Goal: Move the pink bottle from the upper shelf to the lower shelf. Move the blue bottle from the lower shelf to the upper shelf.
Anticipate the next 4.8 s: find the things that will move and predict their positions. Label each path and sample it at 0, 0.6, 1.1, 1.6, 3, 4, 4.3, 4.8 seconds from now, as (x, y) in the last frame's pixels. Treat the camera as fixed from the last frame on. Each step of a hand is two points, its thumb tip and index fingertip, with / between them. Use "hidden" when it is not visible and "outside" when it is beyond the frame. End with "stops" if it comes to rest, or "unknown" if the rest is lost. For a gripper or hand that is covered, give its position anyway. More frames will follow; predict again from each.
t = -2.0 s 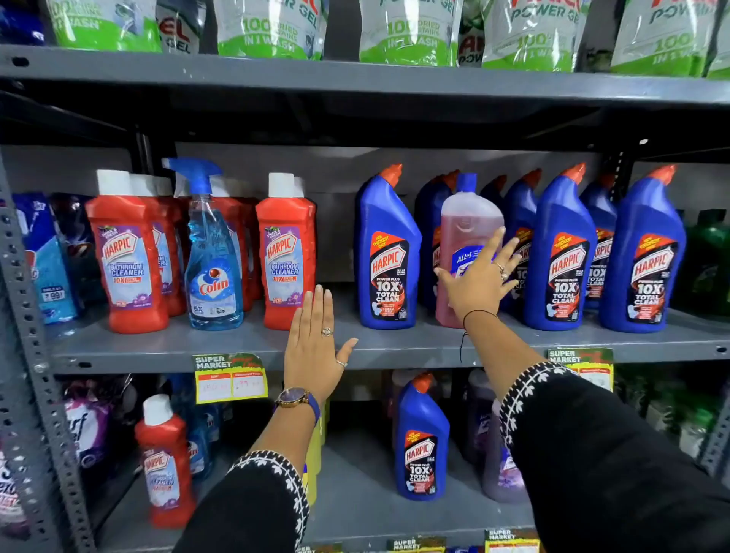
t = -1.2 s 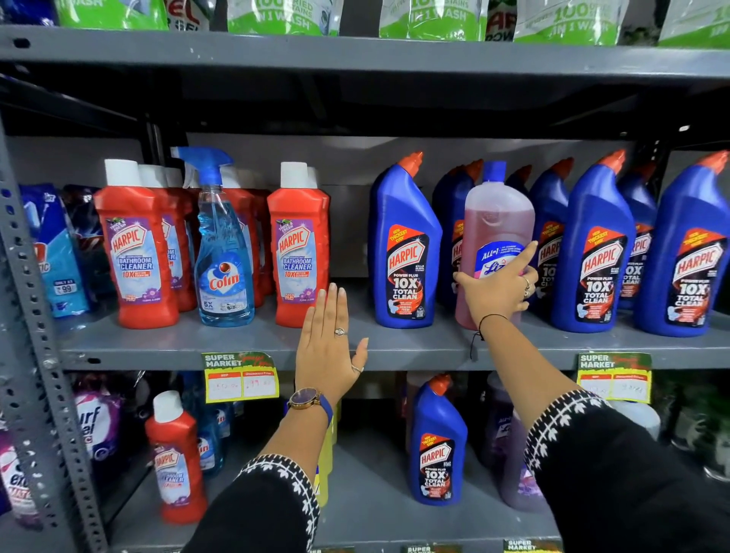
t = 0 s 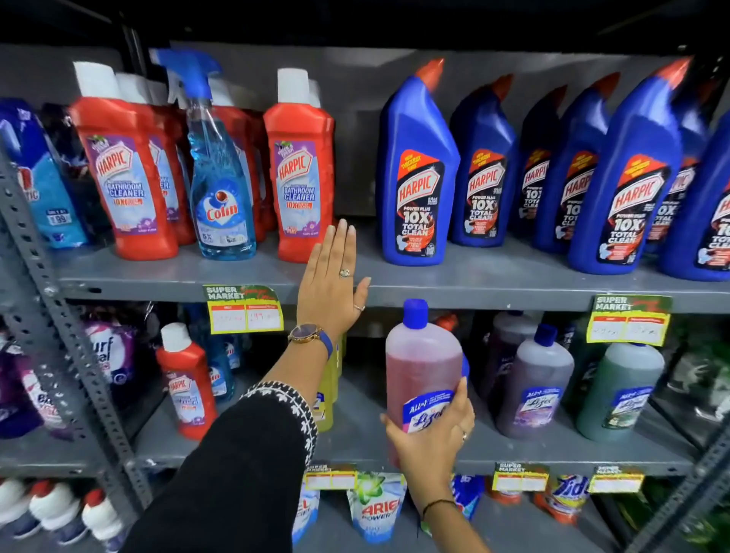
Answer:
pink Lizol bottle: (423, 380) (382, 379) (375, 365) (372, 368) (376, 385) stops
blue Harpic toilet cleaner bottle: (459, 363) (459, 363) (459, 363) (459, 363) (429, 364) (429, 379) (434, 388) (473, 339)
right hand: (382, 415)/(461, 377) (351, 418)/(414, 383) (349, 398)/(404, 370) (345, 397)/(397, 371) (419, 373)/(461, 369) (418, 361)/(447, 360) (425, 367)/(454, 366) (455, 302)/(501, 298)

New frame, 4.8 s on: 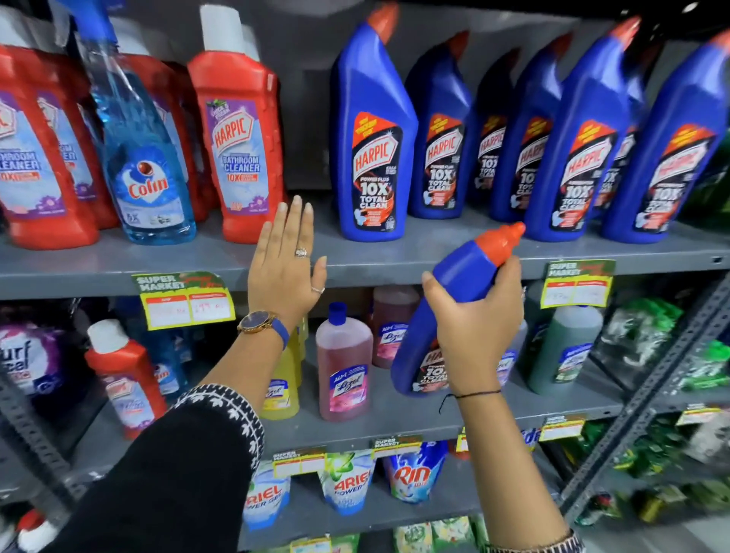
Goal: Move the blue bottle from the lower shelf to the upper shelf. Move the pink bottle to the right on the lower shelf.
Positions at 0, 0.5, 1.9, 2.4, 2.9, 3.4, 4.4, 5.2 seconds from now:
pink Lizol bottle: (343, 365) (343, 365) (343, 365) (343, 365) (343, 365) (343, 365) (394, 350) (411, 348)
blue Harpic toilet cleaner bottle: (448, 314) (515, 156) (482, 131) (482, 130) (481, 138) stops
right hand: (426, 273)/(472, 266) (491, 66)/(556, 69) (430, 208)/(516, 157) (428, 205)/(515, 154) (417, 251)/(484, 233) (311, 367)/(375, 324) (370, 353)/(424, 321) (385, 352)/(442, 320)

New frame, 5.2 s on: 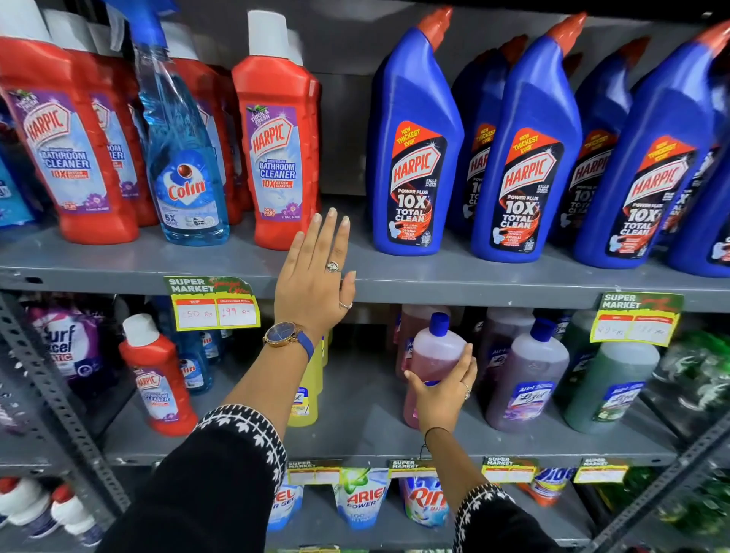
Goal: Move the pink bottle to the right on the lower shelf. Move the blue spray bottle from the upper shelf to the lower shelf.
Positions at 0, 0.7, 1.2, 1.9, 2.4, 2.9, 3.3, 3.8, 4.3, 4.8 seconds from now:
pink Lizol bottle: (435, 372) (402, 384) stops
blue Colin spray bottle: (179, 133) (179, 133) (179, 133) (178, 131) (144, 131) outside (35, 310) (132, 396) (167, 378) (168, 370)
left hand: (345, 262)/(337, 214) (279, 254)/(243, 203) (103, 274)/(53, 218) (94, 269)/(44, 219) (93, 268)/(49, 217) (95, 288)/(37, 233) (79, 296)/(31, 248) (86, 296)/(33, 253) stops
right hand: (406, 372)/(469, 344) (435, 356)/(482, 344) (198, 205)/(231, 178) (180, 172)/(200, 156) (158, 174)/(172, 155) (49, 211)/(60, 179) (95, 354)/(108, 312) (175, 423)/(188, 391) (206, 397)/(216, 372) (211, 394)/(222, 362)

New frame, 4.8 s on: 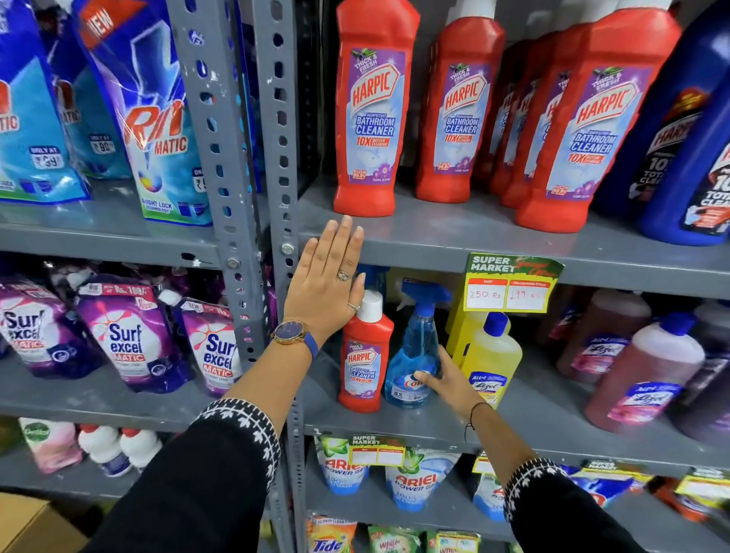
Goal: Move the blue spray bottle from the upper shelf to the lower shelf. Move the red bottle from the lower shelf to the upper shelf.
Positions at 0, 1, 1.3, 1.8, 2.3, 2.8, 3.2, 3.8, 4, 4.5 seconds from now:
red Harpic bathroom cleaner bottle: (365, 353) (365, 354) (370, 360) (392, 363) (444, 156) (483, 71) (477, 103) stops
left hand: (360, 268)/(354, 225) (359, 269)/(355, 226) (355, 269)/(354, 226) (347, 272)/(355, 225) (354, 275)/(357, 225) (349, 277)/(359, 224) stops
right hand: (414, 374)/(420, 343) (357, 372)/(375, 351) (362, 378)/(377, 356) (391, 390)/(400, 351) (437, 209)/(447, 149) (476, 111)/(486, 77) (475, 129)/(481, 104) (474, 127)/(490, 99) (511, 114)/(551, 72) (399, 372)/(425, 343)

